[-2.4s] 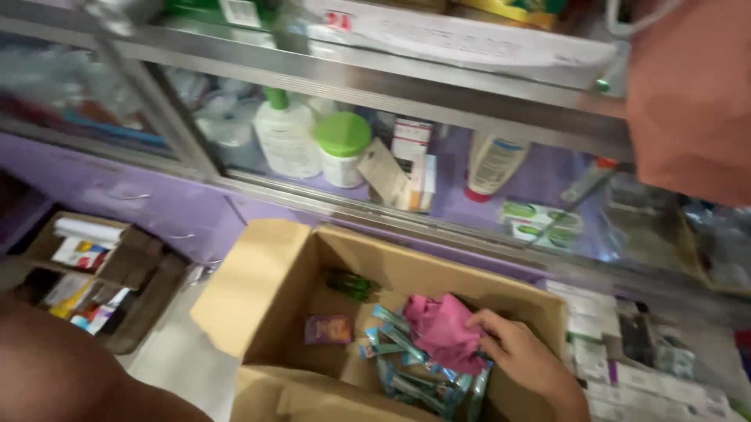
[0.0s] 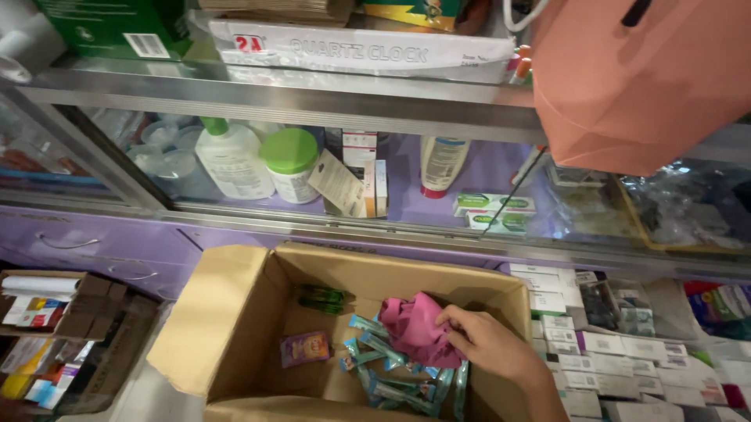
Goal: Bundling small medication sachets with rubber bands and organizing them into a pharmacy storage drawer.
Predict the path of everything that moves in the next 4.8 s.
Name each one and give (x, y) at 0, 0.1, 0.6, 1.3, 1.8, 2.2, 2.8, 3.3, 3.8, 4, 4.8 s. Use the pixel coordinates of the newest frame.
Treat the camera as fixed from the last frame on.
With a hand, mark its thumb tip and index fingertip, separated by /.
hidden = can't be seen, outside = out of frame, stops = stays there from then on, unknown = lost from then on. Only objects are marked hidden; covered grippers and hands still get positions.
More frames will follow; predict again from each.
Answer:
pink cloth: (418, 329) (417, 330) (422, 333) (436, 324) (446, 328) (439, 308) (440, 265) (466, 270) (453, 303) (461, 287) (509, 297)
left hand: outside/(113, 372) (127, 404)/(169, 351) (380, 372)/(398, 307) (437, 297)/(441, 288) (449, 289)/(445, 295) (450, 273)/(439, 275) (395, 192)/(407, 202) (404, 211)/(419, 220) (467, 245)/(464, 259) (466, 245)/(474, 240) (436, 336)/(431, 352)
right hand: (445, 336)/(440, 323) (444, 337)/(440, 323) (443, 347)/(431, 311) (454, 328)/(452, 315) (458, 300)/(462, 307) (443, 297)/(455, 264) (527, 270)/(520, 253) (544, 256)/(539, 259) (481, 261)/(490, 279) (486, 251)/(488, 245) (526, 291)/(530, 268)

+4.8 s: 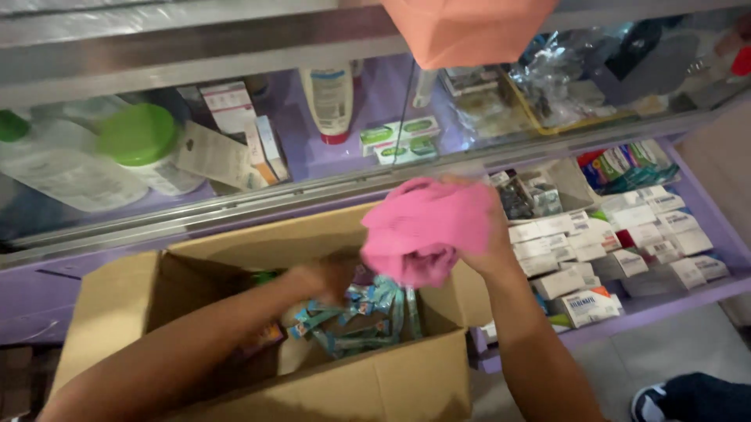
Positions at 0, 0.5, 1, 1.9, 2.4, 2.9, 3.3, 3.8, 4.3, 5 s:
pink cloth: (425, 229) (332, 235) (266, 297) (271, 305) stops
bunch of blue-green sachets: (358, 316) (358, 316) (358, 316) (381, 317) (388, 304) (391, 304) (394, 300) (401, 293) (401, 281) (364, 267)
small purple box: hidden hidden (379, 300) (336, 279) (338, 286) (341, 292) stops
left hand: (367, 286)/(368, 301) (383, 292)/(384, 291) (381, 289)/(383, 277) (383, 293)/(377, 277) (365, 285)/(364, 265) (394, 298)/(366, 274) (415, 299)/(387, 262) (412, 300)/(391, 275) (420, 301)/(399, 277) (378, 242)/(375, 228)
right hand: (437, 220)/(436, 194) (337, 263)/(316, 223) (322, 289)/(316, 261) (389, 253)/(391, 253) (391, 259)/(392, 257) (389, 261)/(392, 258) (385, 266)/(392, 259) (382, 266)/(390, 259) (382, 267)/(394, 262) (372, 308)/(385, 207)

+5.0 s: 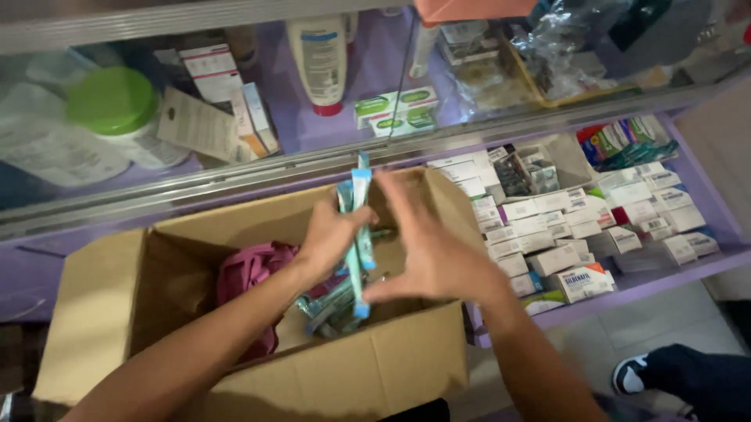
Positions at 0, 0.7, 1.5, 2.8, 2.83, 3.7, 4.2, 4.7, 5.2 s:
bunch of blue-green sachets: (358, 234) (379, 204) (365, 248) (385, 236) (386, 233) (401, 217) (393, 207) (416, 198) (414, 200)
left hand: (369, 213)/(367, 199) (391, 206)/(387, 178) (290, 265)/(291, 262) (353, 227)/(360, 237) (360, 232)/(366, 244) (396, 210)/(391, 202) (385, 200)/(387, 192) (385, 262)/(394, 244) (361, 250)/(356, 242)
right hand: (363, 280)/(379, 174) (368, 234)/(390, 154) (383, 278)/(373, 214) (381, 220)/(385, 214) (381, 217)/(384, 213) (405, 191)/(388, 168) (384, 218)/(378, 199) (408, 212)/(403, 200) (404, 213)/(402, 197)

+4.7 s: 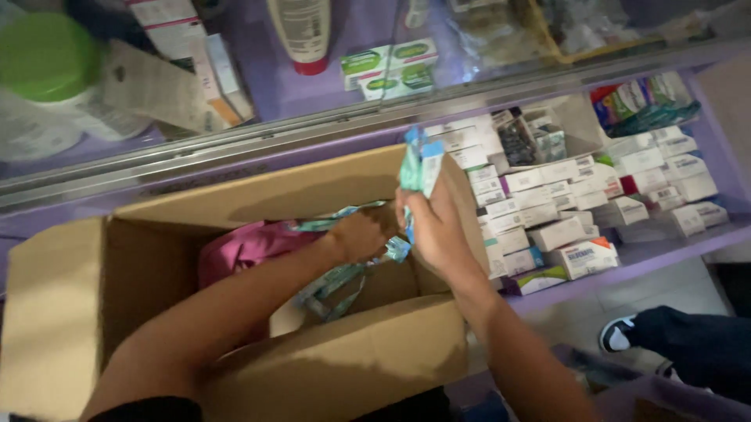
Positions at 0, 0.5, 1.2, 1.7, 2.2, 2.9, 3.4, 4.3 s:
bunch of blue-green sachets: (418, 176) (416, 178) (421, 171) (355, 172) (335, 194) (360, 183) (346, 192) (331, 190)
left hand: (383, 241)/(393, 222) (358, 227)/(353, 219) (346, 222)/(343, 221) (357, 204)/(356, 186) (309, 163)/(328, 176) (249, 137)/(260, 155) (363, 203)/(359, 185) (352, 179)/(361, 172)
right hand: (408, 194)/(403, 181) (404, 196)/(402, 177) (407, 187)/(406, 178) (375, 164)/(361, 140) (340, 201)/(332, 169) (350, 199)/(348, 180) (341, 217)/(339, 181) (324, 224)/(354, 120)

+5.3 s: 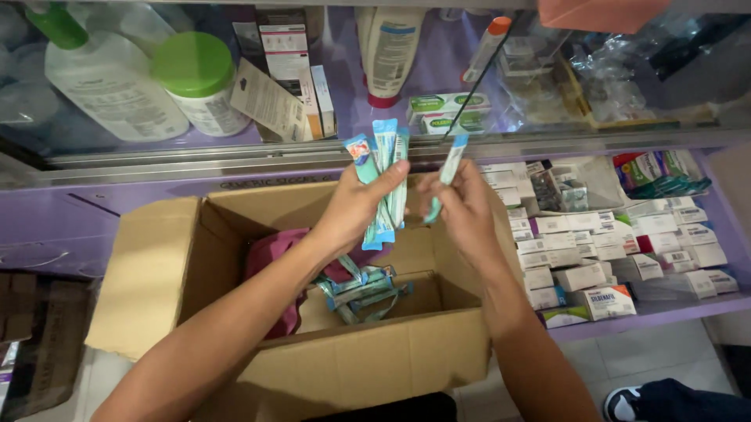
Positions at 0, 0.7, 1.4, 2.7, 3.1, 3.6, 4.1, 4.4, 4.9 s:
bunch of blue-green sachets: (383, 182) (399, 187) (405, 190) (418, 185) (427, 186) (435, 197) (456, 193) (474, 195) (437, 213)
left hand: (403, 165)/(406, 173) (403, 166)/(415, 170) (388, 157)/(410, 151) (380, 148)/(406, 135) (396, 155)/(393, 156) (402, 165)/(422, 179) (349, 256)/(359, 245) (349, 254)/(343, 245) (408, 220)/(407, 224)
right hand: (428, 185)/(433, 171) (409, 193)/(409, 179) (405, 201)/(405, 173) (412, 189)/(413, 172) (415, 193)/(415, 180) (414, 195)/(416, 170) (428, 196)/(433, 187) (443, 193)/(448, 196) (420, 204)/(416, 180)

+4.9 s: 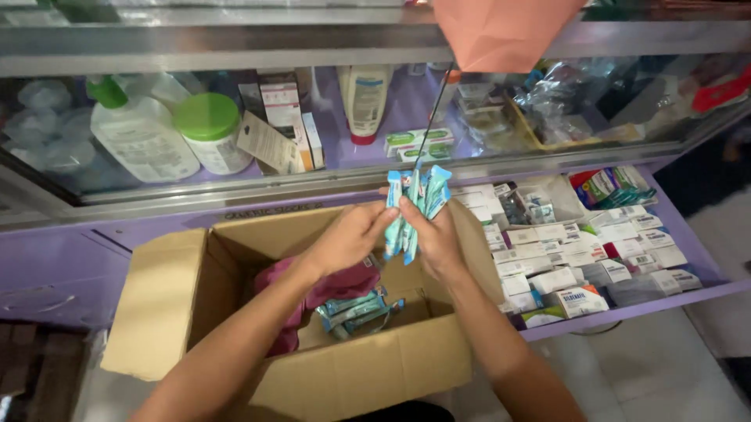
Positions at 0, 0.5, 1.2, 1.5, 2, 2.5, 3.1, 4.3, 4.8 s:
bunch of blue-green sachets: (417, 207) (439, 195) (453, 196) (446, 200) (413, 206) (442, 199) (460, 195) stops
blue-green sachet: hidden hidden (377, 282) (383, 235) hidden hidden hidden hidden hidden
blue-green sachet: hidden hidden hidden (376, 282) (376, 282) (379, 263) (405, 203) hidden hidden
blue-green sachet: hidden hidden hidden hidden hidden hidden (362, 282) (358, 284) (383, 263)
left hand: (395, 213)/(394, 220) (413, 231)/(397, 225) (365, 288)/(359, 278) (396, 227)/(382, 235) (375, 184)/(388, 180) (365, 286)/(368, 266) (388, 234)/(381, 219) (337, 288)/(347, 276) (380, 248)/(374, 239)
right hand: (403, 201)/(399, 184) (419, 188)/(419, 187) (425, 194)/(433, 186) (422, 199)/(426, 187) (395, 211)/(398, 195) (418, 203)/(421, 199) (434, 188)/(439, 185) stops

